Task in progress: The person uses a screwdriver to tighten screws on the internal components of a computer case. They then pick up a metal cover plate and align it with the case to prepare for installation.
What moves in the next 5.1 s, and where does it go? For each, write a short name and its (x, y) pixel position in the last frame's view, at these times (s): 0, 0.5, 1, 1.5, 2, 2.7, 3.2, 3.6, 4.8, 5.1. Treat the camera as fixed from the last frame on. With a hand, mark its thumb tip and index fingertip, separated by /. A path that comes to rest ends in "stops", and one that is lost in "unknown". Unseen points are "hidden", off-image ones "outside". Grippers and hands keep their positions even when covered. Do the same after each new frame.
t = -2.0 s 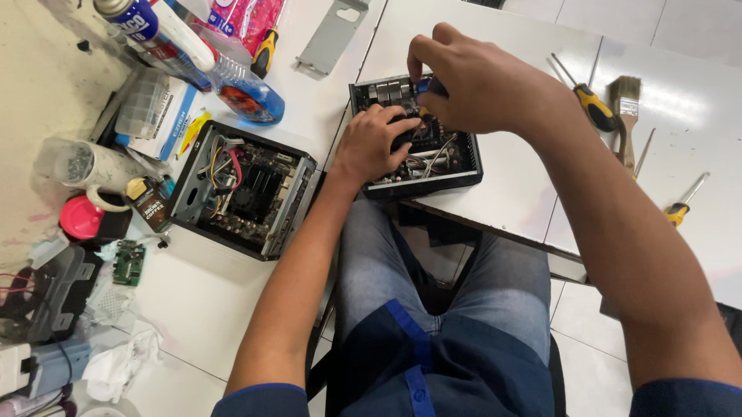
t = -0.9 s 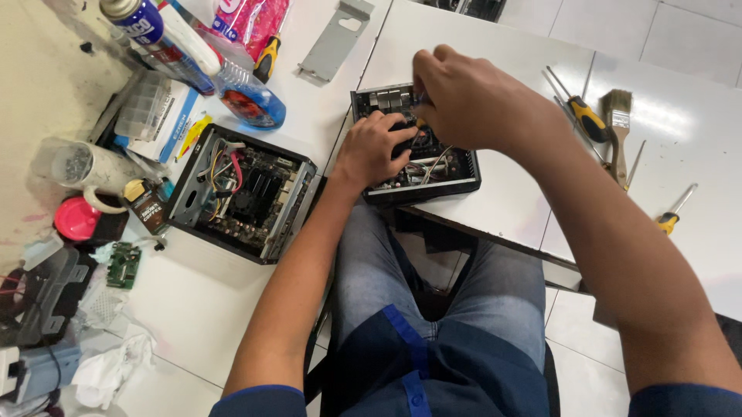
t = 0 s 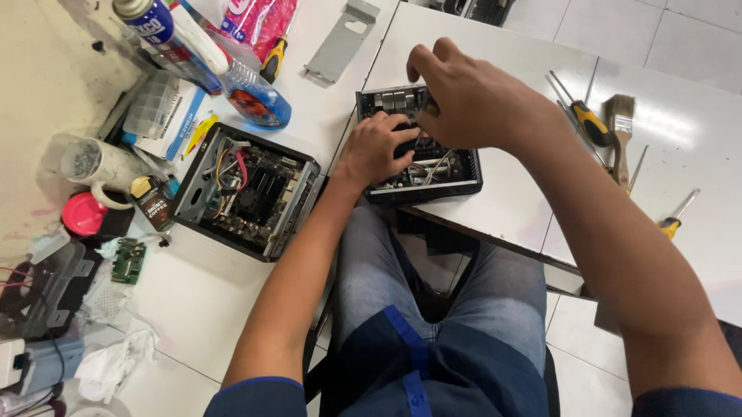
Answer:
yellow and black screwdriver: (427, 109) (438, 115) (462, 94) (465, 101) (461, 103) (456, 102) (458, 103) (447, 107) (456, 110) (462, 113)
left hand: (413, 153)/(419, 131) (413, 152)/(417, 125) (414, 152)/(419, 130) (413, 151)/(418, 130) (413, 150)/(418, 130) (424, 143)/(417, 137) (407, 116)/(418, 121) (419, 105)/(424, 116) (414, 108)/(419, 118) (409, 111)/(419, 119)
right hand: (424, 116)/(418, 80) (439, 114)/(432, 88) (467, 82)/(465, 62) (471, 91)/(470, 72) (465, 100)/(463, 83) (459, 97)/(462, 77) (459, 107)/(470, 92) (460, 104)/(437, 85) (449, 78)/(483, 93) (466, 82)/(490, 100)

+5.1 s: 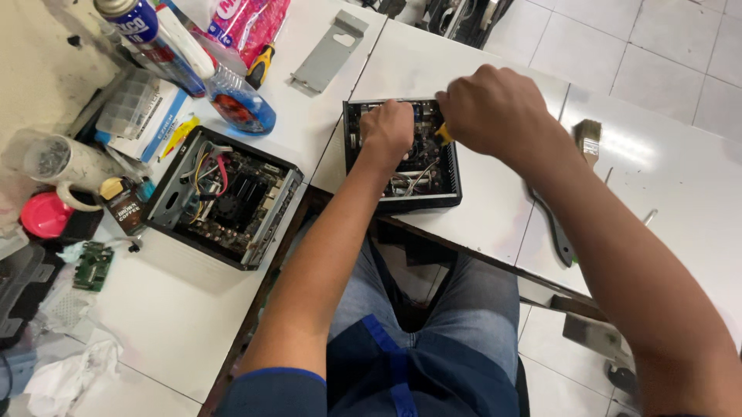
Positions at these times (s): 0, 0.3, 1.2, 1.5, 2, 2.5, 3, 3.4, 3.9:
yellow and black screwdriver: (444, 133) (435, 119) (441, 127) (444, 127) (436, 127) (437, 130) (448, 117) (451, 107) (447, 105)
left hand: (393, 126)/(401, 135) (400, 118)/(404, 130) (404, 122)/(405, 134) (402, 128)/(407, 128) (393, 132)/(401, 133) (407, 162)/(407, 147) stops
right hand: (448, 104)/(470, 122) (421, 106)/(436, 95) (445, 123)/(443, 96) (443, 124)/(447, 98) (442, 124)/(437, 111) (436, 110)/(448, 108) (443, 120)/(452, 103) (453, 105)/(463, 85) (441, 109)/(452, 90)

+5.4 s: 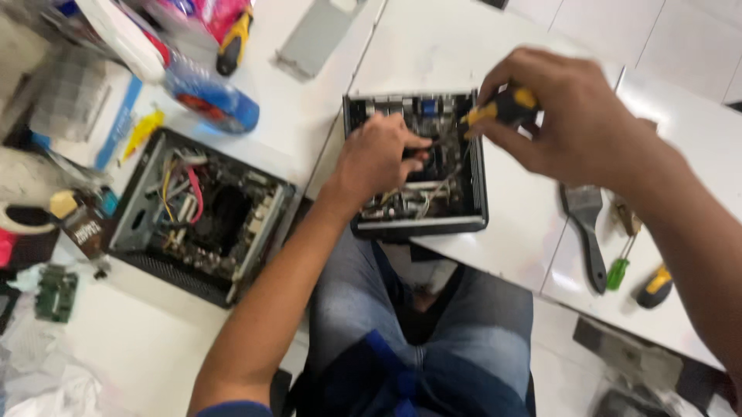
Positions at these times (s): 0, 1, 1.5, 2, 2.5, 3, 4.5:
yellow and black screwdriver: (487, 112) (470, 95) (469, 104) (480, 101) (486, 120) (491, 115) (482, 111)
left hand: (424, 164)/(429, 144) (424, 174)/(426, 144) (422, 173)/(425, 128) (422, 171)/(426, 128) (424, 171)/(425, 130) (424, 169)/(421, 140) (424, 169)/(422, 141)
right hand: (479, 129)/(485, 103) (464, 100)/(472, 76) (469, 75)/(496, 72) (500, 105)/(484, 66) (480, 105)/(491, 90) (503, 120)/(498, 76) (487, 109)/(494, 80)

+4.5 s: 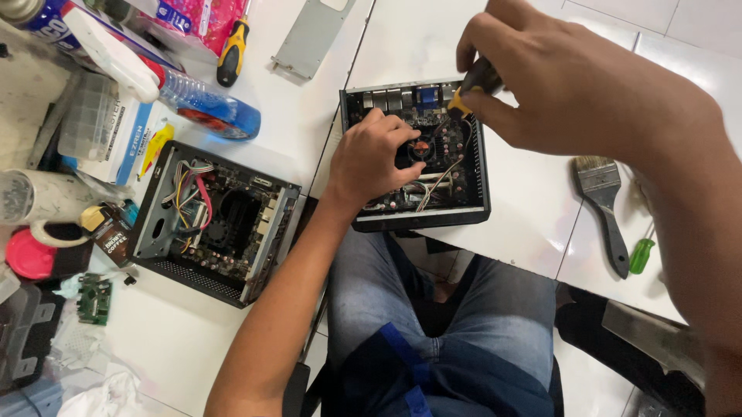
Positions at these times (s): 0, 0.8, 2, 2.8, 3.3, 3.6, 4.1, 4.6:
yellow and black screwdriver: (463, 101) (456, 93) (453, 103) (460, 97) (453, 92) (503, 60) (523, 56) (532, 91)
left hand: (421, 163)/(417, 134) (419, 159)/(416, 130) (417, 157)/(411, 129) (415, 159)/(409, 129) (422, 163)/(416, 127) (421, 164)/(416, 128) (422, 162)/(415, 129) (439, 192)/(430, 160)
right hand: (465, 99)/(472, 68) (446, 69)/(466, 63) (450, 81)/(467, 84) (448, 75)/(466, 54) (440, 64)/(465, 53) (515, 39)/(527, 17) (536, 50)/(552, 40) (542, 104)/(559, 106)

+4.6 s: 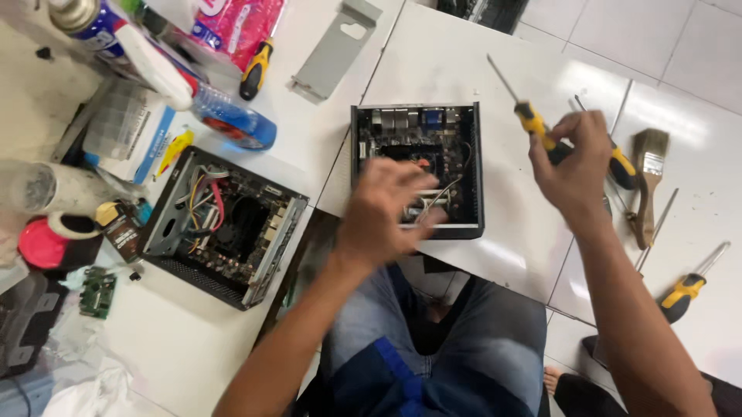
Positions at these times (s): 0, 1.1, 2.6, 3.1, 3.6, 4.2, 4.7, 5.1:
yellow and black screwdriver: (532, 120) (482, 142) stops
grey metal cover plate: (335, 50) (344, 54) (343, 45) (415, 157) (408, 148) (414, 135) (414, 127) (406, 130)
open black computer case with orange-centred fan: (417, 170) (417, 170) (417, 170) (417, 170) (417, 170) (417, 170) (405, 157) (400, 159)
left hand: (441, 208)/(434, 178) (348, 73)/(308, 41) (370, 90)/(323, 19) (408, 186)/(427, 136) (407, 186)/(416, 137) (412, 173)/(425, 125) (407, 163)/(426, 124) (364, 164)/(374, 81)
right hand: (541, 133)/(557, 136) (469, 174)/(473, 155) (465, 178)/(466, 161) (487, 169)/(490, 156) (468, 168)/(469, 153) (473, 164)/(475, 151) (462, 172)/(469, 146) (460, 168)/(464, 151)

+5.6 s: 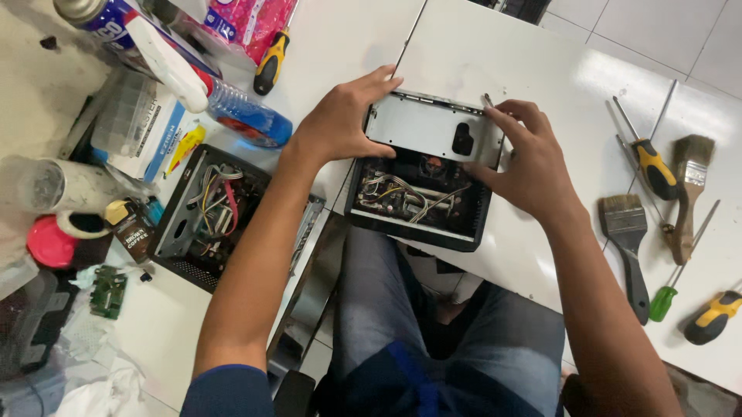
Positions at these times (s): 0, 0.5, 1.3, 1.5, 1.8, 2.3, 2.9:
left hand: (389, 156)/(400, 78) (377, 113)/(387, 76) (387, 134)/(391, 88) (392, 153)/(395, 89) (394, 164)/(399, 93) (465, 178)/(471, 135) (469, 170)/(470, 144)
right hand: (467, 169)/(485, 109) (470, 167)/(486, 112) (485, 172)/(503, 112) (484, 173)/(499, 113) (485, 174)/(497, 115) (482, 179)/(497, 115) (480, 180)/(496, 114)

